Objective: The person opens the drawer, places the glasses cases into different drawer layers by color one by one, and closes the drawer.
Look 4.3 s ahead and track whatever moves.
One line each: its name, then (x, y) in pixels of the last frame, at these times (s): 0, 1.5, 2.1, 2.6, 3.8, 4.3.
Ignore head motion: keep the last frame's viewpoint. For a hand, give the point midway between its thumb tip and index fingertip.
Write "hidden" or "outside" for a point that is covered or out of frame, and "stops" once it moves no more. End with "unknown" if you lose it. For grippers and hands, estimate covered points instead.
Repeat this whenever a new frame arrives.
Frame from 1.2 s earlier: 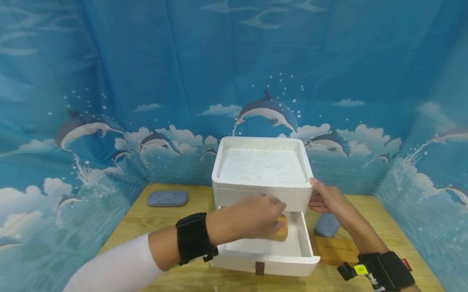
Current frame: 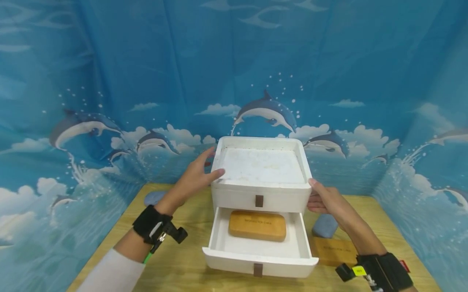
orange glasses case: (335, 251) (335, 251) (335, 251) (328, 253) (328, 252) (338, 240)
left hand: (218, 159) (219, 167) stops
right hand: (307, 187) (308, 205) (321, 248) (325, 253) (328, 254) (339, 241)

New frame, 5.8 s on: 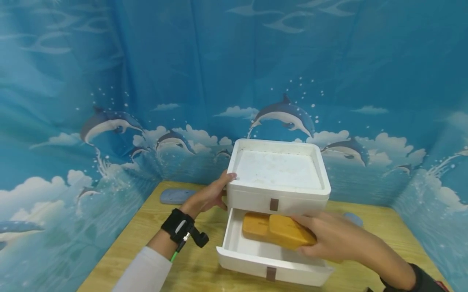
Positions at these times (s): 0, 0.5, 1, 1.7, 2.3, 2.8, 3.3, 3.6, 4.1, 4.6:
orange glasses case: (296, 234) (279, 244) (276, 245) (272, 244) (266, 242) (266, 242) (268, 244) (284, 242) stops
right hand: (290, 236) (271, 240) (270, 243) (270, 249) (270, 250) (271, 252) (268, 249) (262, 240) (269, 266) outside

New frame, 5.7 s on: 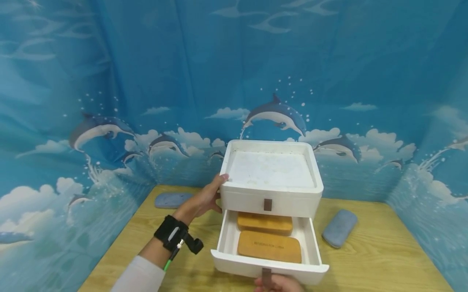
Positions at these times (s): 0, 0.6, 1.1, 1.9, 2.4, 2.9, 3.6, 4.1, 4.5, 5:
white drawer with brown tab: (268, 256) (268, 256) (268, 254) (267, 236) (267, 225) (267, 222) stops
right hand: (257, 289) (260, 284) (262, 281) (260, 257) (260, 241) (261, 235) (260, 228) (260, 229) (267, 230) (273, 236)

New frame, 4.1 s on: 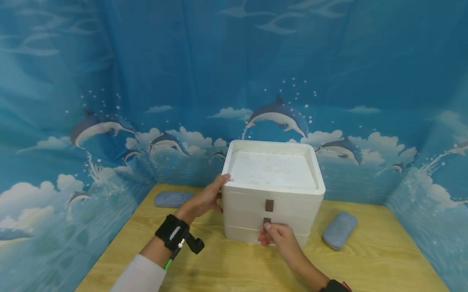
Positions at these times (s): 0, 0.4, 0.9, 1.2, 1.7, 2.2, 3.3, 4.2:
white drawer with brown tab: (258, 236) (258, 236) (258, 236) (258, 236) (267, 237) (266, 237) (266, 246) (266, 258)
right hand: (261, 230) (267, 231) (274, 237) (269, 246) (261, 247) (260, 242) (261, 258) (263, 285)

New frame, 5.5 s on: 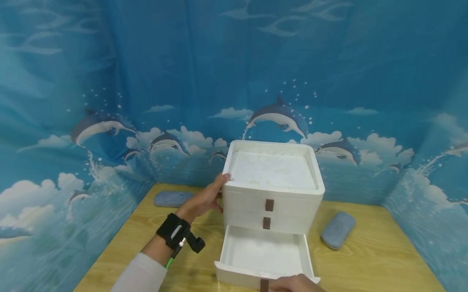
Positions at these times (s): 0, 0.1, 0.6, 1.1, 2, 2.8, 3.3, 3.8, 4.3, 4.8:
blue-gray glasses case: (339, 230) (339, 230) (339, 230) (339, 230) (338, 230) (335, 236) (333, 237) (333, 238) (311, 244) (280, 246)
right hand: outside (275, 285) (311, 250) (323, 234) (333, 233) (331, 239) (326, 240) (327, 242) (307, 248) (276, 249)

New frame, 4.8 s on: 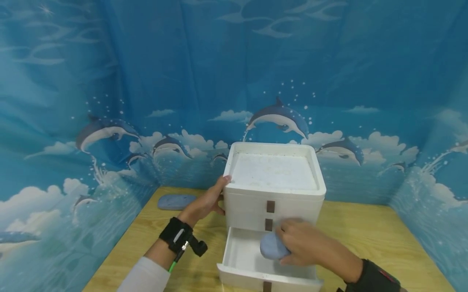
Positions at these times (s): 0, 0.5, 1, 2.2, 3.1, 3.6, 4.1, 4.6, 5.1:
blue-gray glasses case: (281, 247) (265, 247) (260, 249) (259, 245) (265, 245) stops
left hand: (230, 175) (230, 175) (231, 175) (230, 176) (229, 175) (230, 176) (230, 176) (227, 177) (212, 186)
right hand: (278, 251) (269, 256) (261, 259) (259, 244) (268, 215) (315, 174) stops

